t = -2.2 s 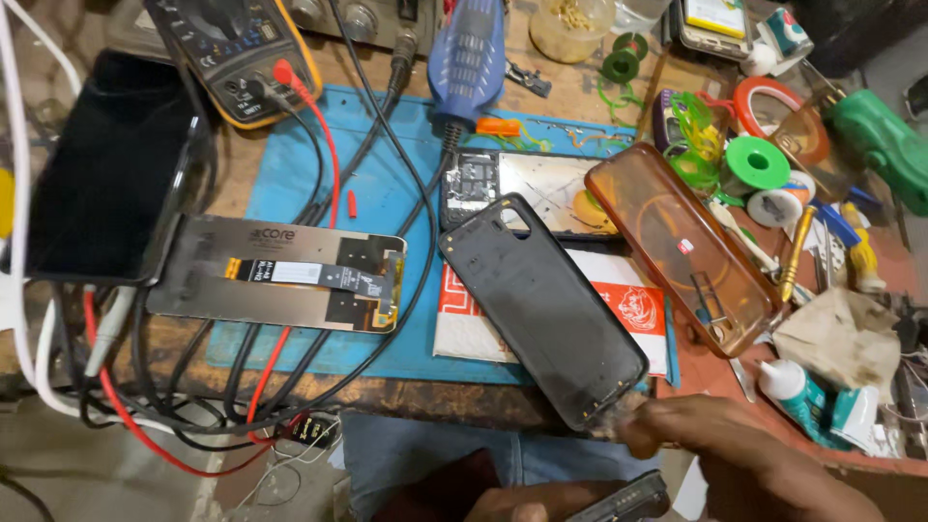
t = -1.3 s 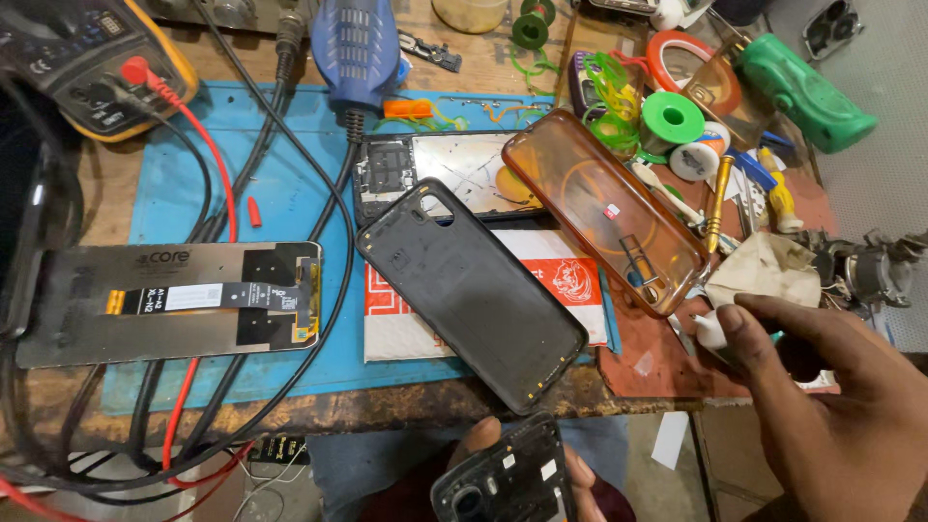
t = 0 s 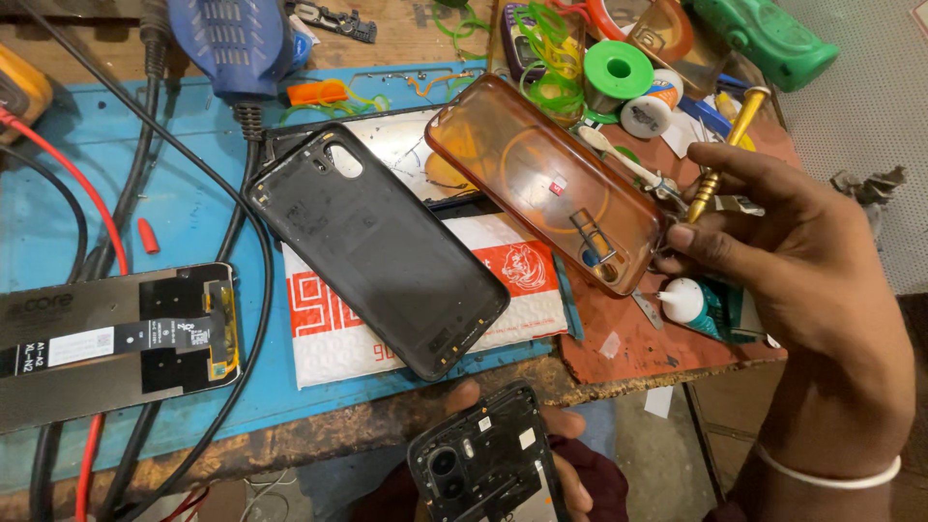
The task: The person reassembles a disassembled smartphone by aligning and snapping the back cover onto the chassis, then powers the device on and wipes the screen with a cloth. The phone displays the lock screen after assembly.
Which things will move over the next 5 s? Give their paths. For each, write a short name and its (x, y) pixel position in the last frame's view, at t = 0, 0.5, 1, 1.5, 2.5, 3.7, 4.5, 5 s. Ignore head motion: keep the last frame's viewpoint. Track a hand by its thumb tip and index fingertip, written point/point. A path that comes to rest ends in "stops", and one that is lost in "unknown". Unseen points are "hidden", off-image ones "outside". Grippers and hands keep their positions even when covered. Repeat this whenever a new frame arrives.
black smartphone: (490, 468) (489, 464) (489, 469) (505, 469) (561, 474) outside outside outside
gold screwdriver: (722, 157) (738, 153) (742, 158) (782, 167) (658, 493) outside outside outside
left hand: (468, 384)/(571, 427) (474, 385)/(573, 421) (469, 385)/(572, 423) (455, 403)/(543, 405) (527, 467)/(565, 429) outside outside outside
right hand: (694, 230)/(700, 157) (703, 232)/(706, 156) (705, 248)/(700, 172) (747, 246)/(767, 171) (714, 461)/(645, 467) (655, 507)/(608, 480) outside/(583, 488) outside/(574, 520)

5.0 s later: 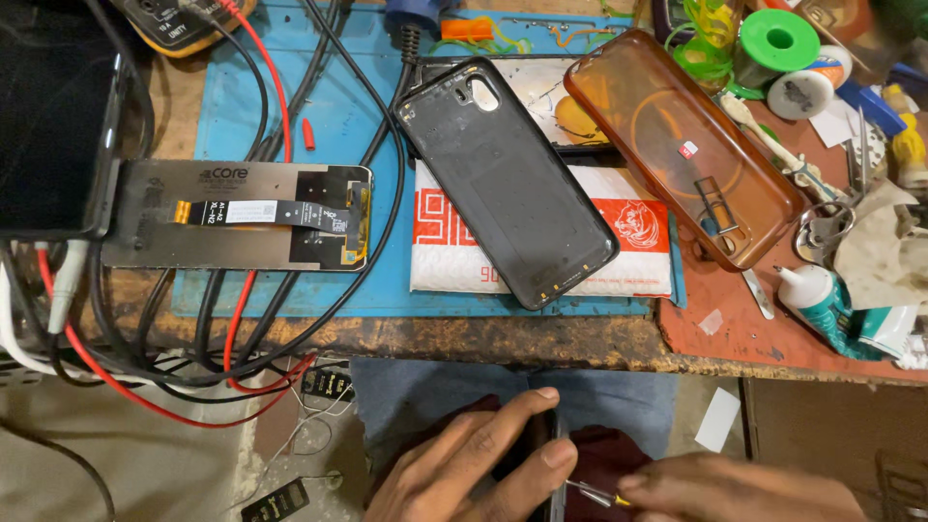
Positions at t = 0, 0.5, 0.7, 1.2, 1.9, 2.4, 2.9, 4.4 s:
black smartphone: (547, 464) (536, 468) (528, 470) (518, 463) (521, 466) (524, 480) (528, 482) (433, 463)
gold screwdriver: (616, 500) (578, 499) (628, 511) (633, 500) (588, 501) (618, 520) hidden (902, 202)
left hand: (536, 480)/(561, 440) (534, 480)/(552, 441) (526, 478)/(550, 441) (511, 484)/(540, 433) (513, 495)/(543, 456) (506, 502)/(505, 449) (544, 512)/(523, 401) (408, 458)/(481, 362)
right hand: (661, 512)/(639, 479) (630, 510)/(604, 478) (622, 505)/(590, 458) (632, 497)/(604, 453) outside/(626, 488) (663, 513)/(663, 492) outside/(646, 504) (869, 237)/(863, 230)

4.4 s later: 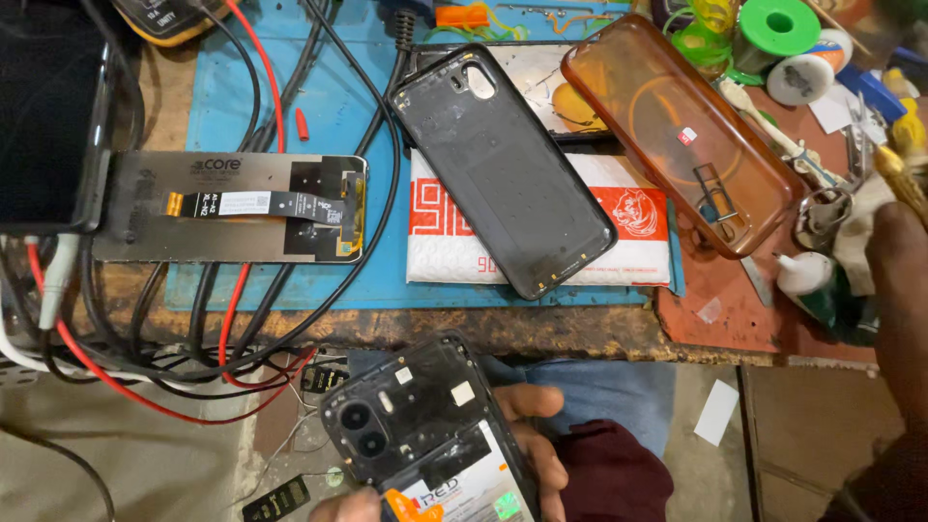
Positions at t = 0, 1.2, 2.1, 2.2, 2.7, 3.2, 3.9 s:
black smartphone: (432, 449) (430, 440) (468, 427) (465, 431) (443, 420) (561, 423) (582, 452)
black phone back cover: (502, 171) (715, 251) (471, 411) (468, 414) (448, 401) (558, 409) (579, 444)
gold screwdriver: (902, 186) hidden hidden hidden hidden hidden (853, 149)
left hand: (407, 444)/(480, 350) (342, 489)/(438, 351) (321, 468)/(417, 322) (322, 470)/(416, 323) (278, 477)/(369, 319) outside/(398, 395) outside/(520, 490)
right hand: (869, 222)/(863, 216) (731, 320)/(682, 262) (515, 432)/(549, 366) (514, 437)/(537, 369) (574, 447)/(566, 418) (693, 396)/(651, 392) (690, 390)/(658, 387)

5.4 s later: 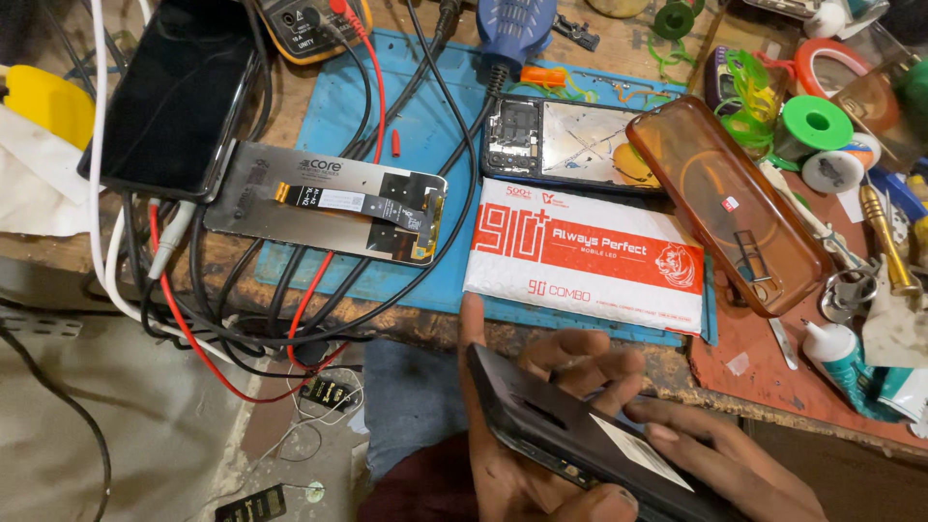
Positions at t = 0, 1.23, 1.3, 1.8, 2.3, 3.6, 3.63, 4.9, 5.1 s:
black smartphone: (594, 452) (575, 426) (600, 417) (695, 502) (677, 480) (660, 350) (657, 348) (555, 301) (566, 309)
black phone back cover: (597, 435) (578, 416) (600, 407) (677, 487) (667, 461) (661, 340) (658, 338) (556, 290) (567, 298)
left hand: (625, 472)/(472, 300) (591, 470)/(481, 323) (558, 455)/(508, 335) (657, 498)/(640, 464) (662, 509)/(654, 479) (620, 362)/(634, 315) (619, 356)/(633, 312) (511, 313)/(522, 267) (523, 324)/(530, 271)
right hand: (681, 494)/(655, 435) (679, 458)/(650, 427) (684, 460)/(659, 422) (743, 502)/(713, 435) outside/(732, 482) (684, 365)/(694, 320) (684, 362)/(691, 317) (589, 322)/(606, 275) (603, 339)/(616, 291)

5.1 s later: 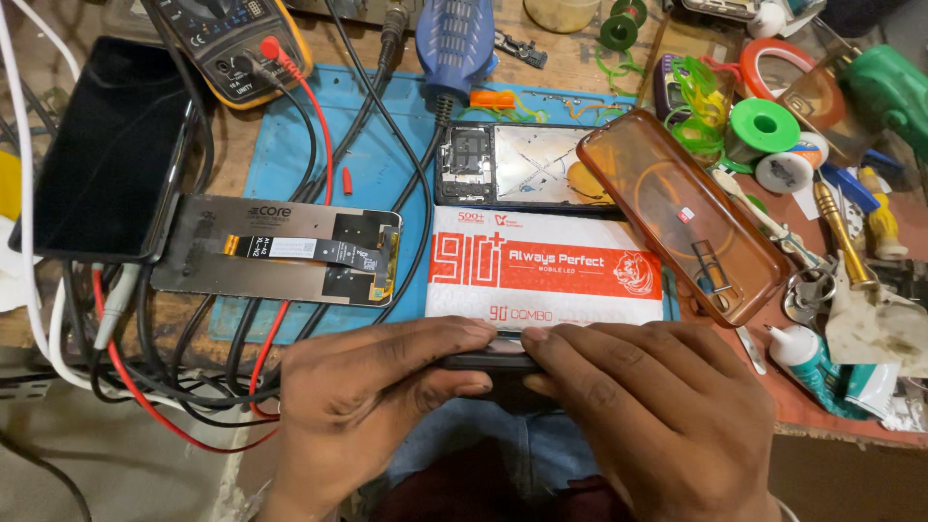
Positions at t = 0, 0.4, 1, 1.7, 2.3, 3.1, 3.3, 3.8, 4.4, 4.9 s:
black smartphone: (505, 360) (624, 398) (642, 435) (722, 385) (563, 336) (537, 349) (549, 357) (557, 352) stops
black phone back cover: (505, 348) (629, 368) (659, 402) (723, 370) (563, 322) (537, 333) (549, 337) stops
left hand: (466, 376)/(466, 322) (570, 459)/(543, 359) (636, 474)/(628, 387) (599, 410)/(588, 327) (520, 364)/(526, 311) (511, 373)/(507, 325) (513, 386)/(510, 336) (555, 377)/(532, 342) stops
right hand: (544, 388)/(549, 341) (695, 389)/(720, 315) (671, 429)/(721, 376) (893, 374)/(870, 333) (600, 354)/(603, 313) (560, 366)/(567, 321) (580, 374)/(587, 316) (590, 376)/(598, 326) (581, 372)/(591, 332) (588, 382)/(592, 341)

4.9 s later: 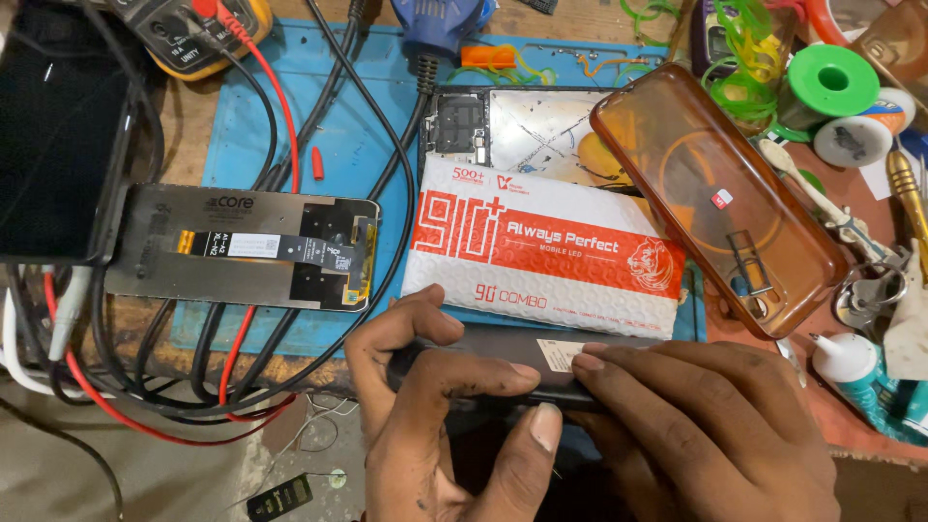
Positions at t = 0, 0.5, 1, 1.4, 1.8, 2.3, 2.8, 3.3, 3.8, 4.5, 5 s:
black smartphone: (554, 383) (532, 428) (538, 415) (543, 420) (535, 428) (538, 436) (541, 444) (543, 450) (535, 450) (538, 457) (534, 448)
left hand: (544, 415)/(520, 382) (552, 446)/(459, 326) (568, 455)/(521, 390) (575, 460)/(525, 388) (566, 472)/(523, 365) (567, 468)/(533, 375) (578, 481)/(546, 389) (579, 491)/(551, 394) (575, 491)/(544, 400) (578, 500)/(550, 403) (571, 493)/(535, 395)
right hand: (596, 410)/(599, 369) (638, 436)/(689, 370) (643, 445)/(677, 398) (641, 451)/(676, 405) (620, 477)/(641, 420) (609, 480)/(627, 434) (614, 482)/(634, 448) (618, 487)/(644, 454) (619, 487)/(638, 456) (614, 493)/(632, 459) (612, 491)/(631, 453)

